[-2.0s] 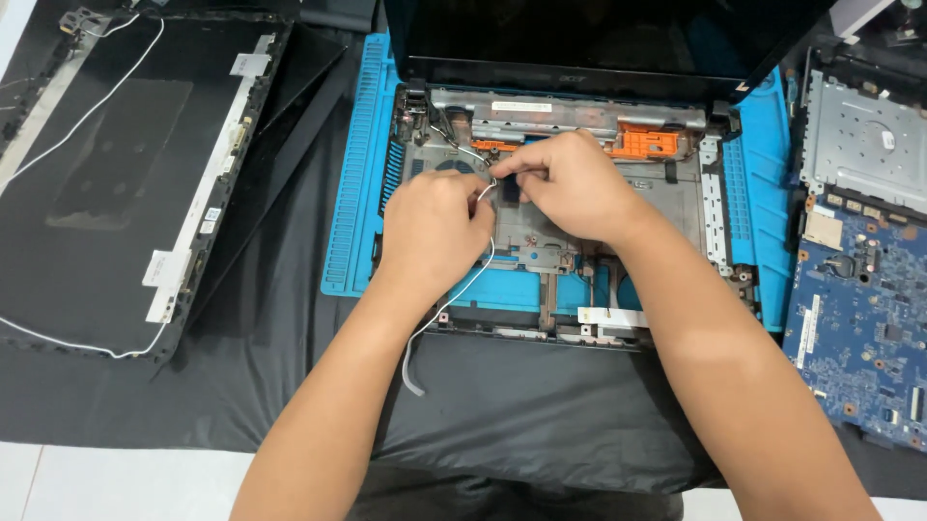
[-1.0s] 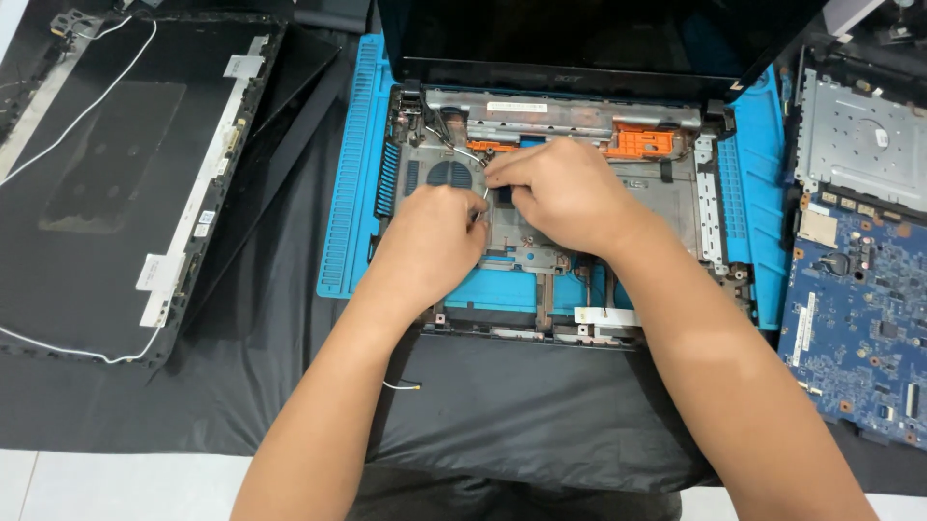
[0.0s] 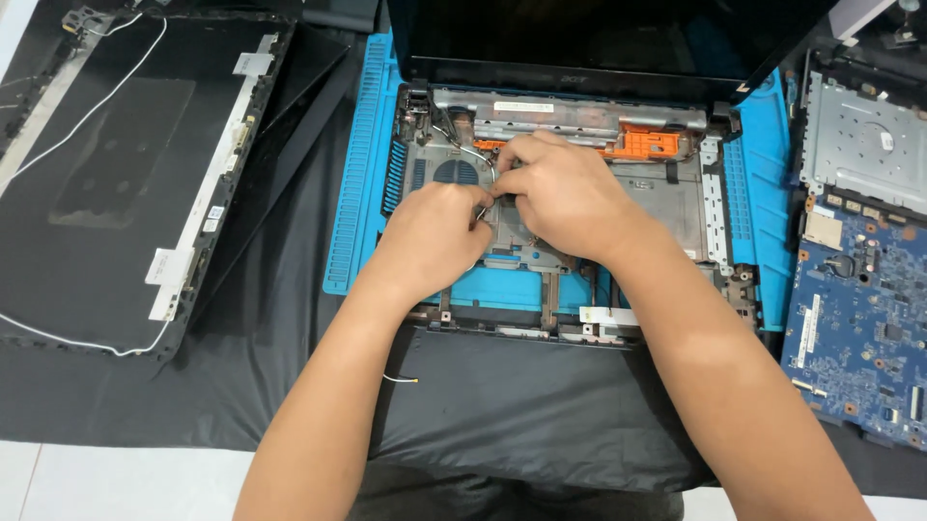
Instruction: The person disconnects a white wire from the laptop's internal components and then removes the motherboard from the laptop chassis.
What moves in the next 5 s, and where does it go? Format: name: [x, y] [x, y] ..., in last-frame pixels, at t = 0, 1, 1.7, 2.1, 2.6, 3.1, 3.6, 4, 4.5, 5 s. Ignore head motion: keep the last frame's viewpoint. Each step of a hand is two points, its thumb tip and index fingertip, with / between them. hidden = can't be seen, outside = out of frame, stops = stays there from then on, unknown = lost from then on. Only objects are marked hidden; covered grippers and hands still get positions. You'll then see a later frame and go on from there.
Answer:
thin white antenna wire: [482, 213] [484, 219] [482, 213] [484, 213] [485, 212] [474, 218] [476, 217] [476, 224] [474, 223] [466, 226]
left hand: [480, 227]/[489, 205] [475, 237]/[485, 220] [458, 231]/[469, 231] [465, 227]/[477, 220] [471, 229]/[478, 225] [463, 229]/[467, 211] [459, 232]/[466, 232] [465, 232]/[473, 228] [457, 231]/[469, 230] [451, 223]/[462, 219]
right hand: [525, 197]/[498, 195] [521, 202]/[494, 201] [516, 218]/[492, 210] [510, 215]/[494, 210] [508, 211]/[497, 208] [487, 215]/[497, 208] [486, 215]/[496, 209] [486, 222]/[494, 213] stops

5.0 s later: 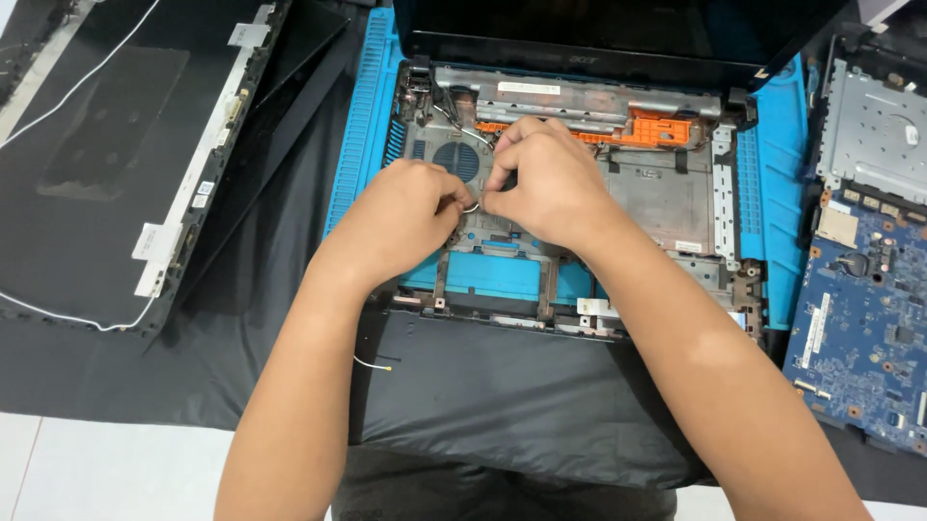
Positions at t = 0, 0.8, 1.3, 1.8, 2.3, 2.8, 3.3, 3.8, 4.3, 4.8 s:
left hand: [455, 205]/[466, 200] [450, 212]/[456, 207] [451, 217]/[452, 219] [453, 220]/[457, 219] [463, 217]/[467, 210] [460, 227]/[464, 222] [447, 239]/[471, 216] [453, 238]/[469, 220] [448, 237]/[468, 223] [460, 228]/[462, 226]

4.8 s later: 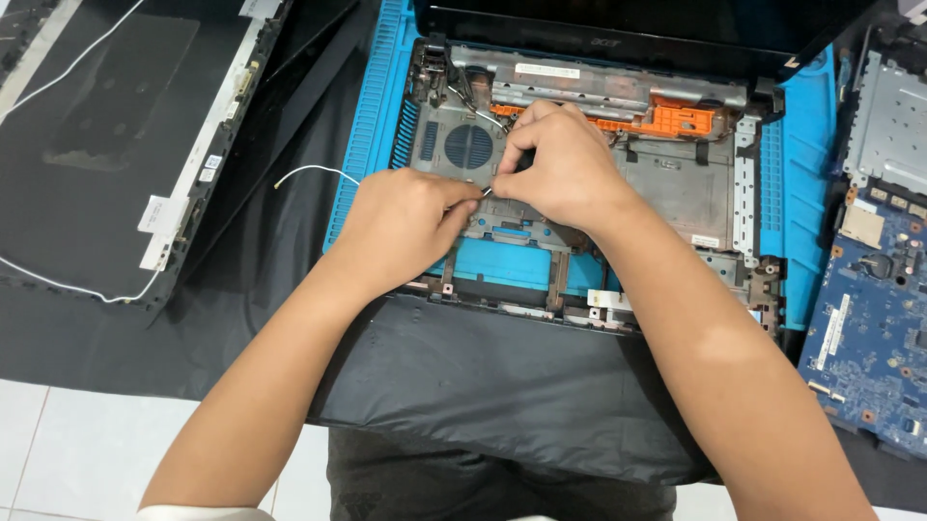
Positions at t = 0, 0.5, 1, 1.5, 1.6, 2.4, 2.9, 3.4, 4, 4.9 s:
left hand: [473, 204]/[475, 202] [477, 205]/[476, 204] [477, 208]/[484, 202] [476, 201]/[473, 198] [474, 198]/[470, 198] [472, 199]/[463, 200] [464, 199]/[457, 206] [469, 190]/[451, 199] stops

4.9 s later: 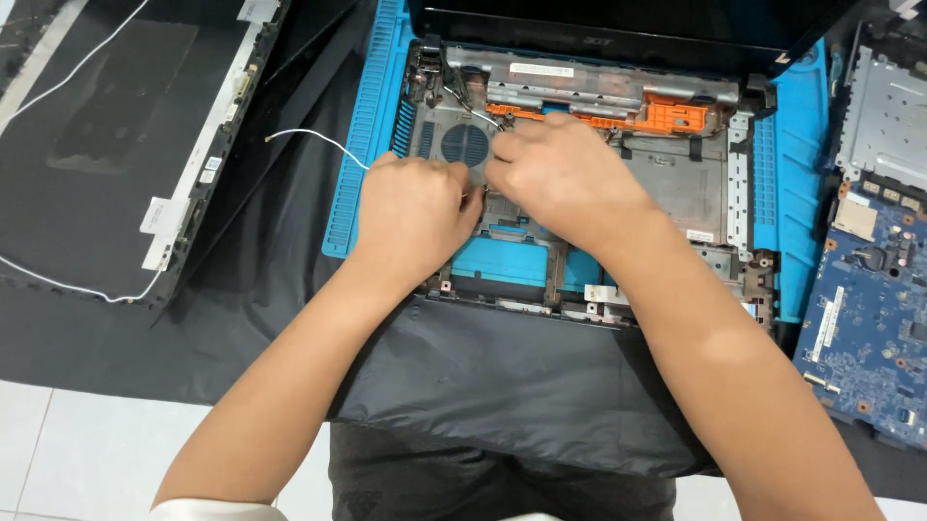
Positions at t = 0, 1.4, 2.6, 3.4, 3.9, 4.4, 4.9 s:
thin white antenna wire: [479, 188] [470, 194] [461, 200] [459, 207] [451, 218] [432, 214] [442, 240]
left hand: [477, 193]/[452, 200] [444, 204]/[454, 197] [432, 213]/[450, 202] [449, 224]/[439, 220] [416, 243]/[423, 231] [360, 230]/[364, 229] [426, 261]/[452, 242]
right hand: [512, 188]/[513, 184] [489, 193]/[494, 186] [477, 193]/[498, 182] [477, 195]/[503, 178] [477, 196]/[503, 180] [481, 194]/[491, 173] [482, 198]/[492, 176]

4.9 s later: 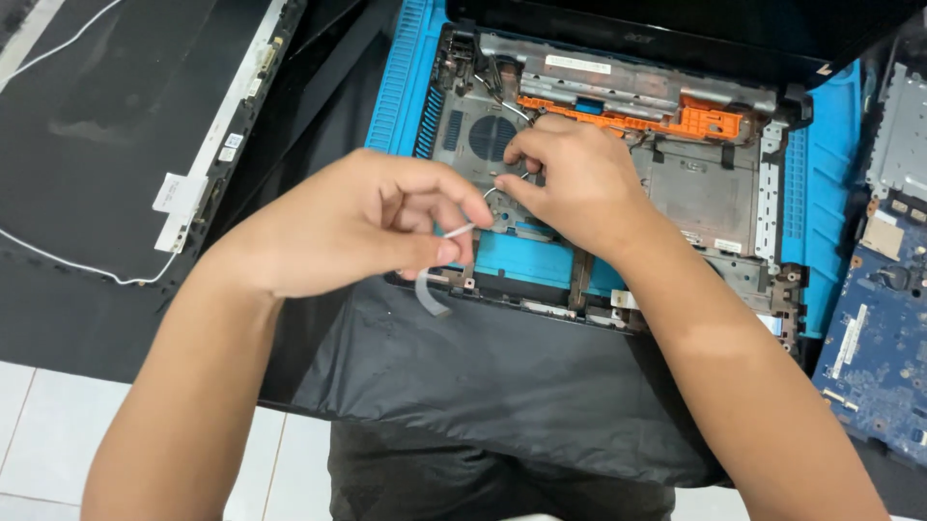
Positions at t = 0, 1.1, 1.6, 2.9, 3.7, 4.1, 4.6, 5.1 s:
thin white antenna wire: [463, 229] [483, 181] [466, 176] [479, 179] [453, 168] [445, 154] [440, 152] [446, 169]
left hand: [454, 251]/[483, 233] [494, 194]/[489, 177] [491, 188]/[482, 182] [487, 190]/[504, 151] [452, 270]/[455, 211] [450, 274]/[443, 225] [452, 154]/[441, 106] [456, 137]/[443, 82]

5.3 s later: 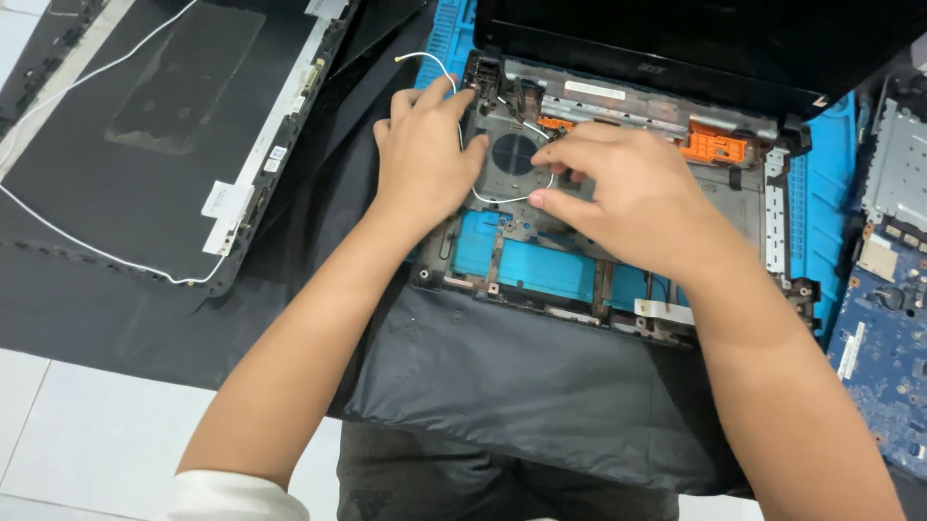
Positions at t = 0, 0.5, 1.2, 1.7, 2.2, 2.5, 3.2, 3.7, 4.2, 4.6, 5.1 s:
thin white antenna wire: [472, 184] [486, 176] [504, 186] [519, 172] [509, 172] [502, 173] [495, 173] [495, 175] [501, 182] [514, 186] [509, 194]
left hand: [482, 145]/[468, 93] [493, 194]/[506, 110] [476, 326]/[491, 254] [444, 300]/[484, 270] [482, 368]/[479, 326] [501, 360]/[477, 266] [525, 335]/[505, 228] [528, 335]/[505, 233] [524, 341]/[488, 247] [511, 387]/[474, 291] [517, 384]/[490, 301]
right hand: [535, 203]/[543, 163] [535, 176]/[535, 86] [520, 205]/[520, 205] [561, 197]/[558, 189] [563, 199]/[560, 191] [562, 214]/[562, 208] [542, 218]/[530, 208] [525, 218]/[499, 199] [532, 204]/[530, 169] [523, 215]/[525, 169] [522, 205]/[509, 189]

